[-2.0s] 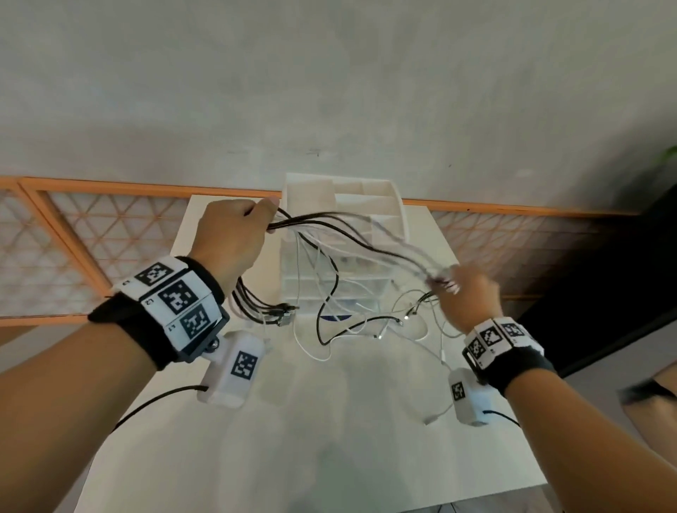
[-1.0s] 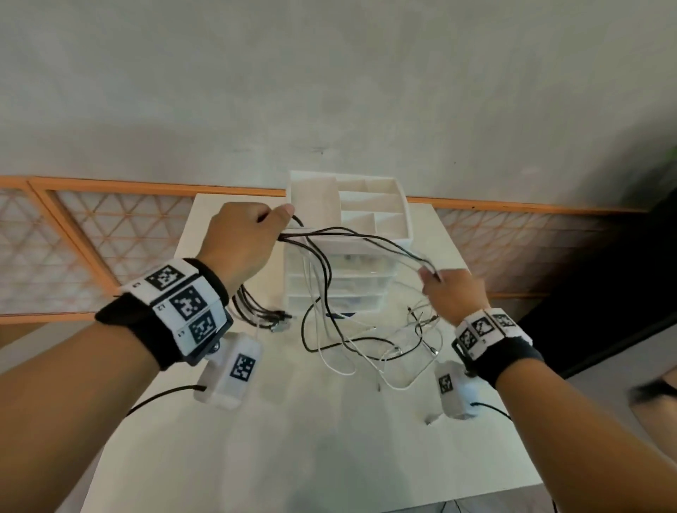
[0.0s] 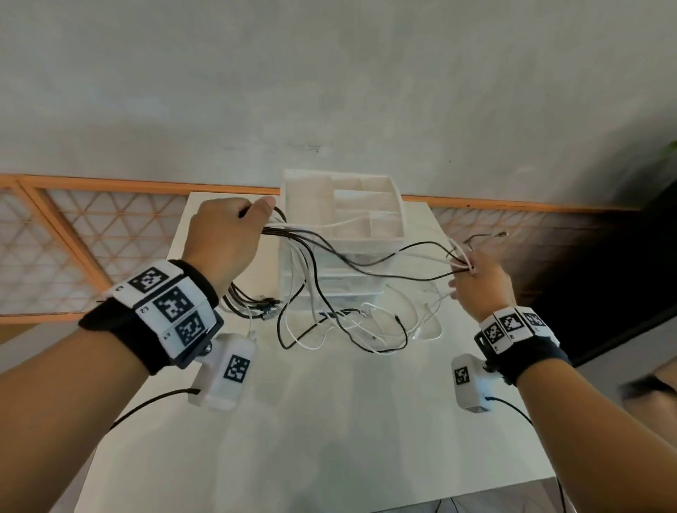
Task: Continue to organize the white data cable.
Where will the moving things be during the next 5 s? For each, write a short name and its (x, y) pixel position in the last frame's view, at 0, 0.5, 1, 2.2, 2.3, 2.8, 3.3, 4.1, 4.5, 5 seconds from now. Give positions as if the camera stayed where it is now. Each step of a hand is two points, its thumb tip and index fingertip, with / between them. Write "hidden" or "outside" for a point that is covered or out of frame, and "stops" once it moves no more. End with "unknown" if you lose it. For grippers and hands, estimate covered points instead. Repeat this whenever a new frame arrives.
bundle of black and white cables: (317, 264) (312, 277) (323, 253) (342, 259) (346, 268) (340, 297) (363, 222) (368, 246) (366, 281) (390, 249)
left hand: (268, 191)/(241, 232) (277, 197)/(246, 235) (300, 206)/(276, 242) (313, 228)/(282, 265) (309, 251)/(295, 292) (377, 243)/(361, 280) (337, 175)/(323, 218) (339, 207)/(328, 245) (364, 221)/(356, 264) (380, 227)/(353, 266)
right hand: (461, 266)/(452, 264) (413, 333)/(429, 273) (363, 283)/(376, 300) (379, 273)/(388, 285) (394, 270)/(398, 277) (383, 258)/(378, 266) (401, 300)/(403, 302) (371, 282)/(400, 262) (362, 256)/(378, 228) (385, 254)/(407, 270)

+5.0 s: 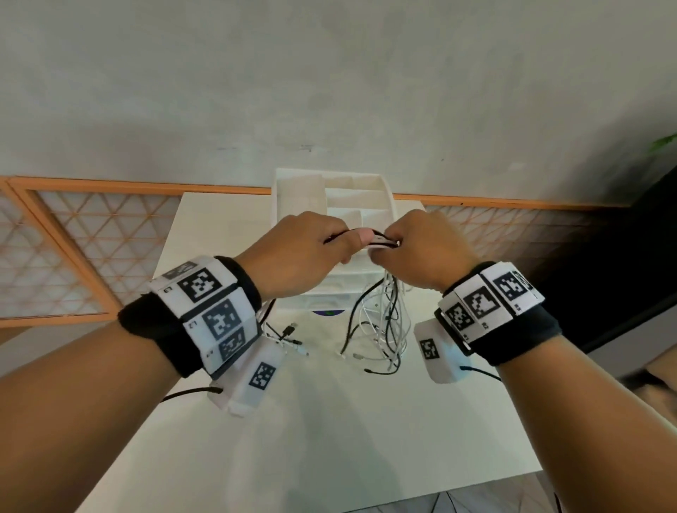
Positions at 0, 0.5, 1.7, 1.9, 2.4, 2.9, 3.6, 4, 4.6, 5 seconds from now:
bundle of black and white cables: (379, 245) (365, 212) (339, 346) (332, 365) (319, 359) (322, 348) (322, 356) (311, 345) (316, 342) (319, 342)
left hand: (367, 223)/(341, 262) (297, 244)/(281, 285) (333, 345)/(323, 356) (328, 367)/(322, 379) (318, 372)/(305, 369) (310, 309)/(322, 343) (310, 313)/(326, 346) (342, 332)/(325, 360) (301, 304)/(315, 332) (298, 313)/(306, 336)
right hand: (375, 250)/(396, 266) (431, 157)/(431, 178) (347, 358)/(343, 355) (321, 378)/(327, 375) (325, 366)/(309, 356) (328, 357)/(314, 351) (311, 376)/(326, 354) (303, 364)/(319, 349) (307, 355)/(300, 314) (312, 346)/(313, 325)

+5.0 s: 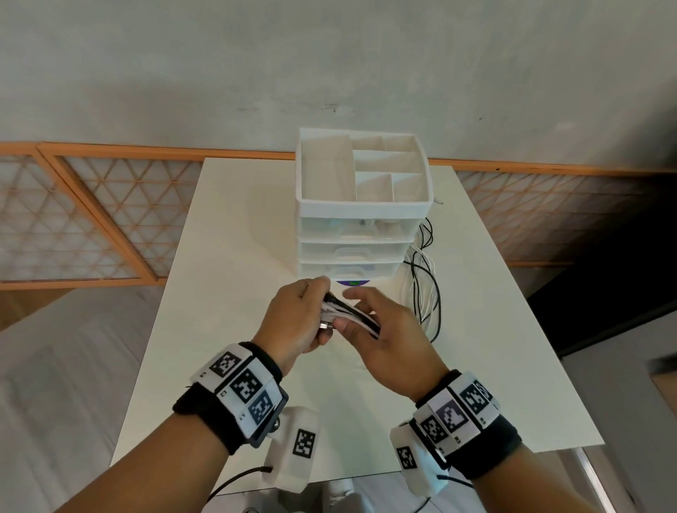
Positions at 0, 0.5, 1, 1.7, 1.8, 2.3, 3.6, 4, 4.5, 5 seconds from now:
bundle of black and white cables: (347, 313) (340, 316) (337, 315) (342, 313) (342, 314) (367, 296) (328, 250) (307, 253) (300, 239) (303, 230)
left hand: (325, 283)/(334, 307) (327, 282)/(336, 307) (324, 281)/(327, 305) (319, 285)/(322, 293) (324, 256)/(320, 255) (353, 263)/(317, 304) (372, 227)/(362, 281) (337, 221)/(336, 262) (354, 241)/(329, 249) (344, 229)/(319, 267)
right hand: (340, 318)/(341, 296) (350, 316)/(343, 316) (341, 321)/(348, 311) (342, 329)/(359, 341) (340, 326)/(364, 340) (358, 321)/(387, 323) (347, 272)/(328, 262) (334, 309)/(348, 287) (329, 304)/(335, 307) (356, 330)/(384, 326)

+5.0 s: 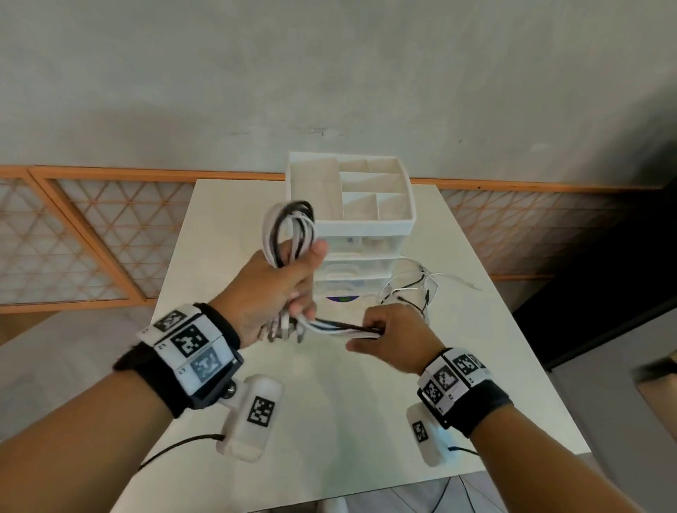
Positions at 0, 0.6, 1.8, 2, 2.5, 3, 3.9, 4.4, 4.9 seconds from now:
bundle of black and white cables: (292, 249) (325, 300) (301, 266) (308, 268) (295, 246) (288, 228) (331, 291) (302, 259) (287, 250)
left hand: (331, 248)/(308, 283) (342, 320)/(316, 328) (329, 257)/(303, 297) (354, 254)/(342, 285) (323, 250)/(325, 263) (316, 219)/(316, 232) (355, 314)/(336, 315) (314, 270)/(314, 268) (329, 243)/(318, 259)
right hand: (345, 344)/(372, 340) (361, 292)/(367, 290) (355, 276)/(348, 281) (333, 286)/(320, 289) (313, 318)/(317, 290) (340, 334)/(351, 267) (373, 285)/(381, 290) (355, 269)/(344, 256) (316, 287)/(309, 290)

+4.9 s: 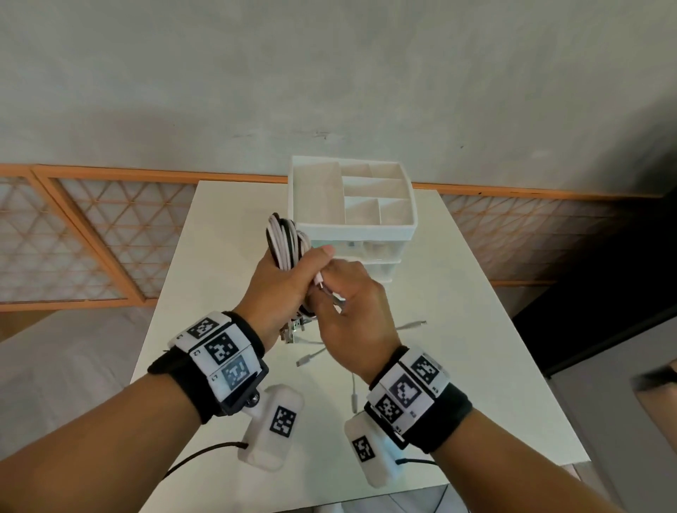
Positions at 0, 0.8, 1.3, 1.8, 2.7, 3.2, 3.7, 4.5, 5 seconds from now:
bundle of black and white cables: (289, 254) (273, 241) (295, 248) (272, 234) (298, 244) (295, 240) (342, 302) (311, 276) (311, 280)
left hand: (331, 248)/(320, 263) (305, 242)/(306, 248) (331, 269)/(330, 269) (316, 247)/(319, 235) (341, 270)/(341, 251) (338, 262)/(337, 250) (361, 336)/(361, 303) (334, 295)/(328, 274) (346, 262)/(340, 267)
right hand: (317, 291)/(311, 294) (320, 313)/(325, 282) (324, 350)/(342, 353) (329, 346)/(323, 288) (307, 371)/(305, 331) (314, 337)/(324, 341) (347, 312)/(347, 290) (364, 274)/(353, 293) (345, 283)/(344, 300)

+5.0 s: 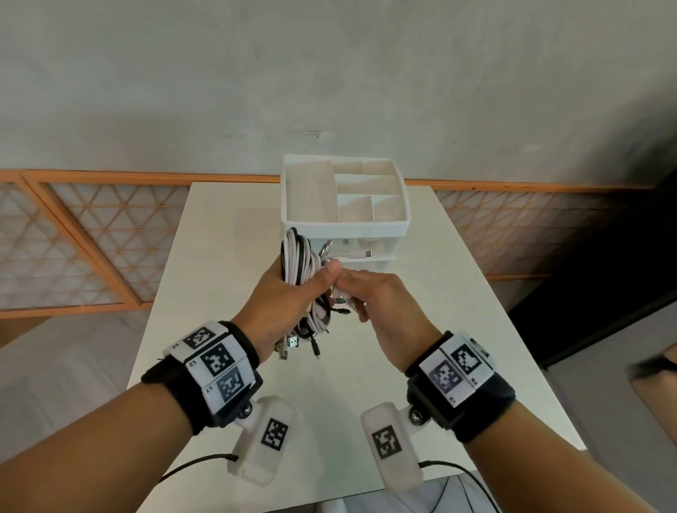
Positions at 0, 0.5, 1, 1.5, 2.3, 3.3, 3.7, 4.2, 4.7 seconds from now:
bundle of black and white cables: (305, 277) (303, 299) (313, 288) (303, 288) (299, 287) (323, 279) (327, 279) (322, 277) (331, 285)
left hand: (339, 258)/(333, 264) (336, 276)/(346, 287) (344, 292)/(337, 293) (328, 285)/(326, 289) (330, 279)/(328, 283) (341, 293)/(339, 282) (347, 302)/(343, 285) (335, 286)/(328, 284) (346, 307)/(343, 293)
right hand: (339, 280)/(338, 296) (333, 282)/(333, 287) (329, 307)/(334, 304) (345, 290)/(343, 287) (312, 300)/(319, 296) (299, 324)/(325, 257) (306, 322)/(330, 265) (304, 310)/(329, 264) (306, 321)/(334, 273)

